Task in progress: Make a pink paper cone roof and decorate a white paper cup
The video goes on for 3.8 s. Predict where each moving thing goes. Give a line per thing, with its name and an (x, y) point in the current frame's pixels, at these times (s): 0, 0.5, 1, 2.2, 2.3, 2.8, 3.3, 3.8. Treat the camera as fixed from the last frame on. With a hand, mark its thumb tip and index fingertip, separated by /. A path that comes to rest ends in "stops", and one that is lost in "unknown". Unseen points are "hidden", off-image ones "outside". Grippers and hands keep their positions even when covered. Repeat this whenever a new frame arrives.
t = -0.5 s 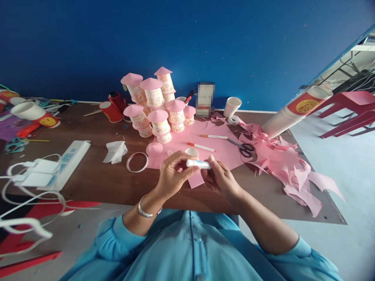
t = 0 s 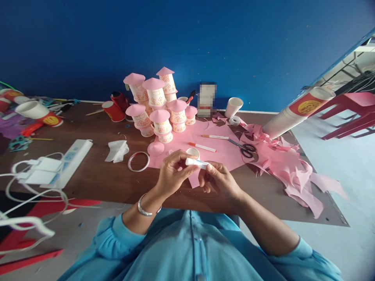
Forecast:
white glue tube: (197, 163) (197, 163) (226, 141) (211, 134) (211, 132) (211, 135) stops
short white paper cup: (193, 155) (193, 155) (193, 155) (188, 141) (188, 141) (192, 147) (192, 146) (190, 144)
left hand: (199, 165)/(196, 163) (199, 166)/(196, 162) (193, 169)/(187, 147) unknown
right hand: (207, 165)/(200, 181) (207, 171)/(198, 165) (233, 136)/(224, 141) (207, 133)/(206, 134) (207, 132)/(206, 134) (203, 136)/(206, 137) stops

